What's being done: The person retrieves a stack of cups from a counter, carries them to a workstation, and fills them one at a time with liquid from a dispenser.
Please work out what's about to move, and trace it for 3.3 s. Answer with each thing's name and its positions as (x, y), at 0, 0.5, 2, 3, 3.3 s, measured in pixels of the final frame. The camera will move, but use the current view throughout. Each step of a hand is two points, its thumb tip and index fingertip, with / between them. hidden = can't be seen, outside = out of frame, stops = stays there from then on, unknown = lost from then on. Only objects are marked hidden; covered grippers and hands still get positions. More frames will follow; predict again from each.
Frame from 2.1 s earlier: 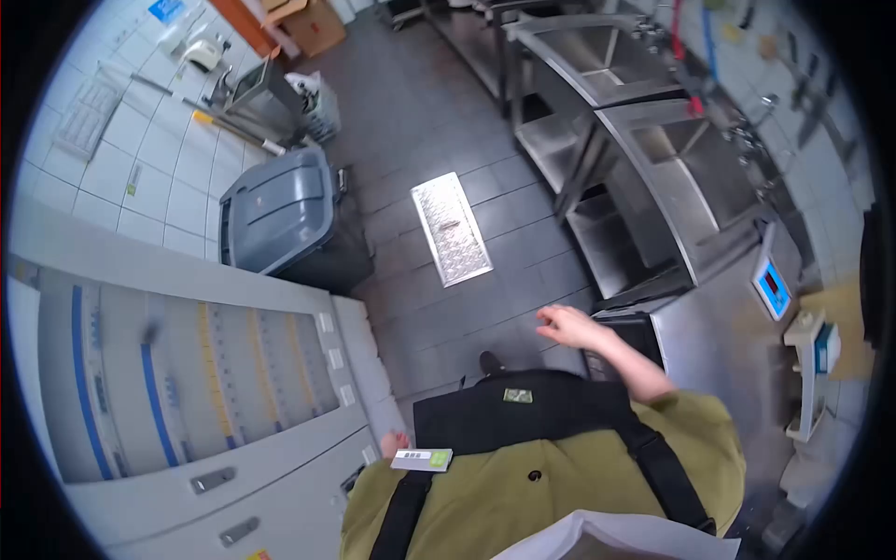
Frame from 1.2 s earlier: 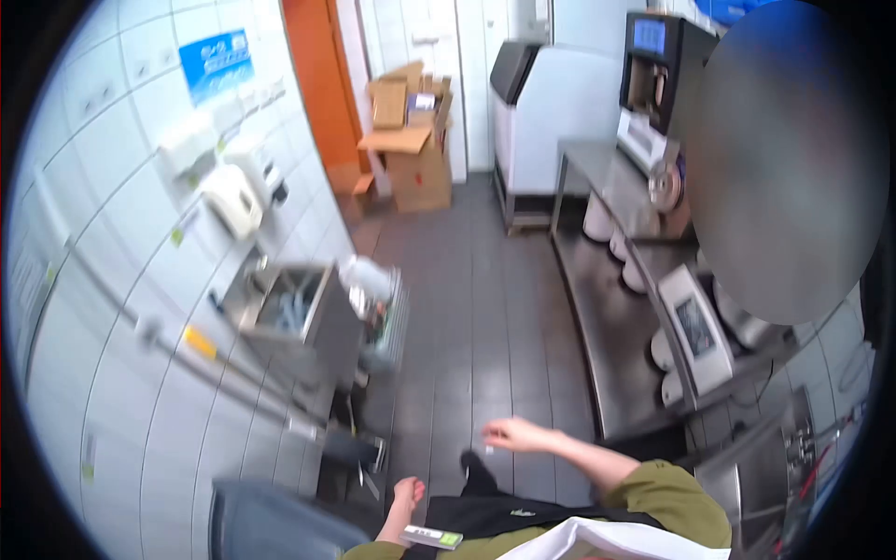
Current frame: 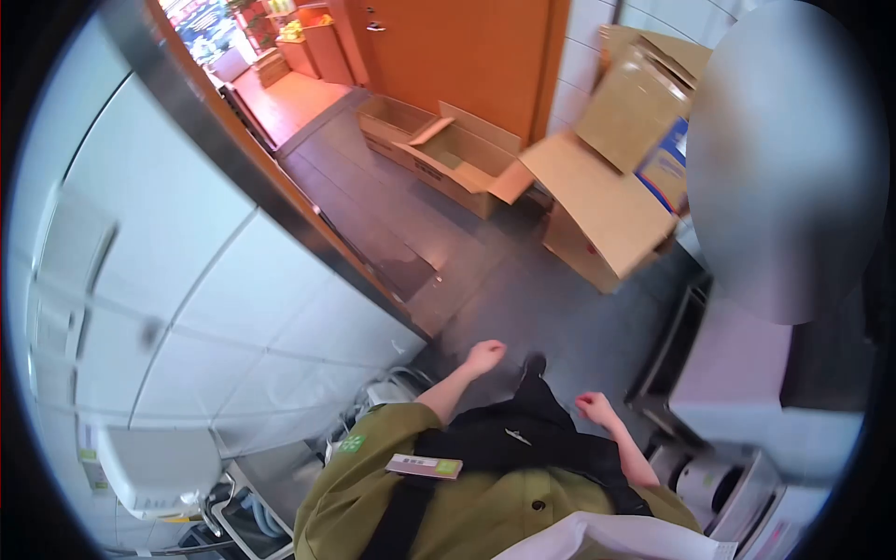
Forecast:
left hand: (503, 351)/(505, 349) (410, 224)/(410, 222) (201, 140)/(204, 141) (145, 129)/(146, 128) (144, 124)/(144, 123)
right hand: (577, 401)/(576, 403) (421, 134)/(420, 133) (195, 79)/(193, 78) (124, 99)/(125, 90) (127, 96)/(129, 89)

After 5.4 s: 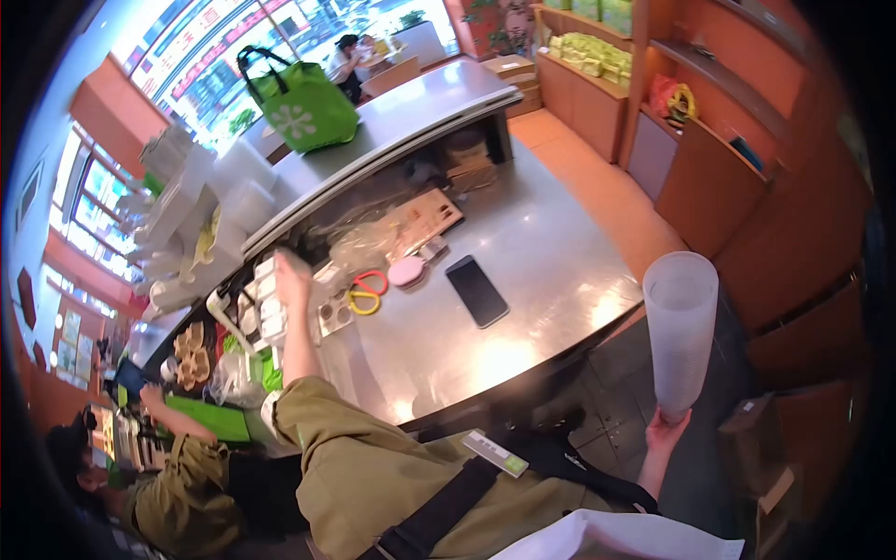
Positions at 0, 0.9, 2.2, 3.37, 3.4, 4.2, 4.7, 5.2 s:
tall stack of clear plastic cups: (679, 336) (772, 492) hidden hidden hidden hidden hidden hidden
right hand: (689, 408)/(676, 397) (742, 528)/(745, 518) unknown

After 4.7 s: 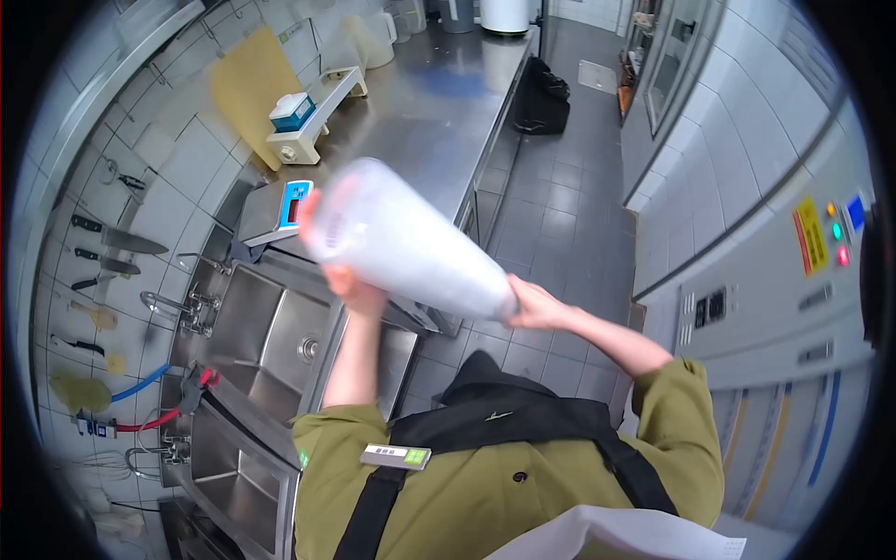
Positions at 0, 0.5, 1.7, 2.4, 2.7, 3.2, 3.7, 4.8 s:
tall stack of clear plastic cups: (406, 245) (352, 112) (461, 23) stops
clear plastic cup: hidden hidden (419, 68) (448, 87) (480, 68) (543, 42) (542, 36) (538, 35)
clear plastic cup: hidden hidden (419, 68) (437, 69) (443, 73) stops
left hand: (336, 264)/(310, 191) (348, 67)/(302, 66) (444, 83)/(408, 65) (468, 88)/(437, 89) (497, 69)/(470, 69) (550, 45)/(534, 42) (548, 37)/(532, 34) (547, 39)/(527, 33)
right hand: (505, 326)/(497, 284) (398, 171)/(391, 149) (419, 56)/(411, 44) (447, 63)/(437, 47) (468, 39)/(457, 28) (536, 2)/(538, 5) (541, 16)/(538, 21) (544, 19)/(537, 17)

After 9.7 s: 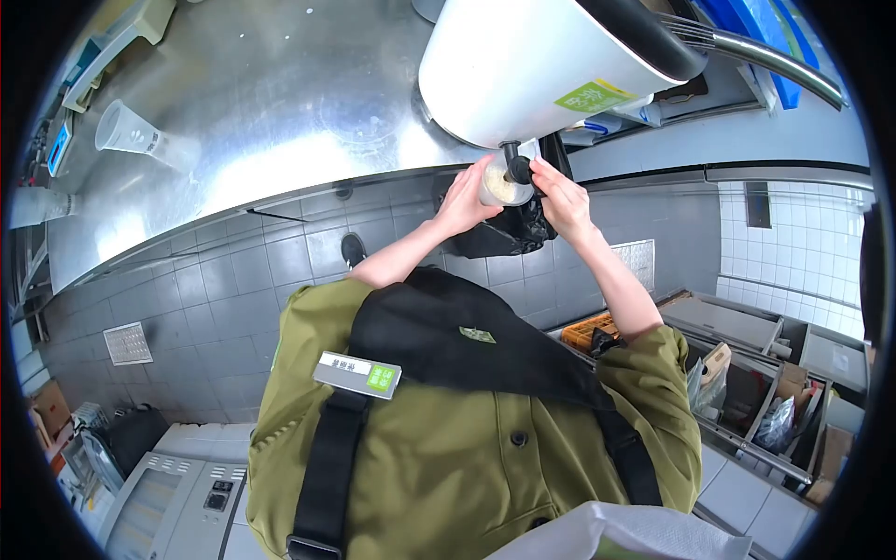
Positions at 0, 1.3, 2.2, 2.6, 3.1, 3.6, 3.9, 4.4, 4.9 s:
clear plastic cup: (505, 182) (476, 216) outside stops
clear plastic cup: (129, 132) (129, 132) (129, 132) (129, 132) (129, 132) (233, 121) (491, 209) (493, 181) (491, 182)
left hand: (498, 212)/(489, 155) (474, 246)/(464, 190) outside outside (135, 128)/(95, 167) (272, 145)/(197, 113) (491, 239)/(479, 180) (503, 210)/(486, 155) (503, 211)/(482, 155)
right hand: (544, 184)/(536, 175) (553, 215)/(543, 210) (409, 226)/(404, 226) (308, 121)/(281, 104) unknown

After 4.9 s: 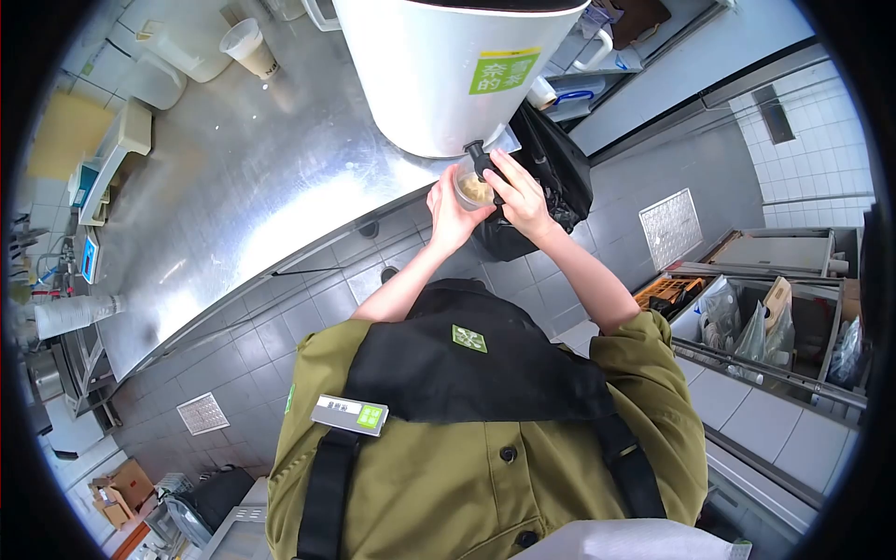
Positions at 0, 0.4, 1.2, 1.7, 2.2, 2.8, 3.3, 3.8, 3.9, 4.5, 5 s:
clear plastic cup: (475, 186) (476, 184) (478, 188) (477, 187) (475, 186) (482, 187) (440, 231) (266, 102) (259, 83) (266, 68) (266, 68)
left hand: (492, 210)/(451, 165) (488, 209)/(450, 164) (489, 212)/(452, 170) (489, 209)/(451, 168) (488, 208)/(455, 166) (487, 211)/(454, 168) (449, 260)/(413, 211) (279, 113)/(234, 99) (271, 87)/(229, 80) (237, 124)/(187, 137) (81, 324)/(74, 350)
right hand: (498, 187)/(485, 171) (505, 186)/(487, 169) (503, 186)/(486, 168) (506, 187)/(486, 169) (506, 183)/(488, 169) (519, 148)/(514, 130) (546, 192)/(539, 188) (490, 251)/(488, 249) (494, 257)/(492, 255) (484, 282)/(484, 284) (246, 295)/(248, 291)

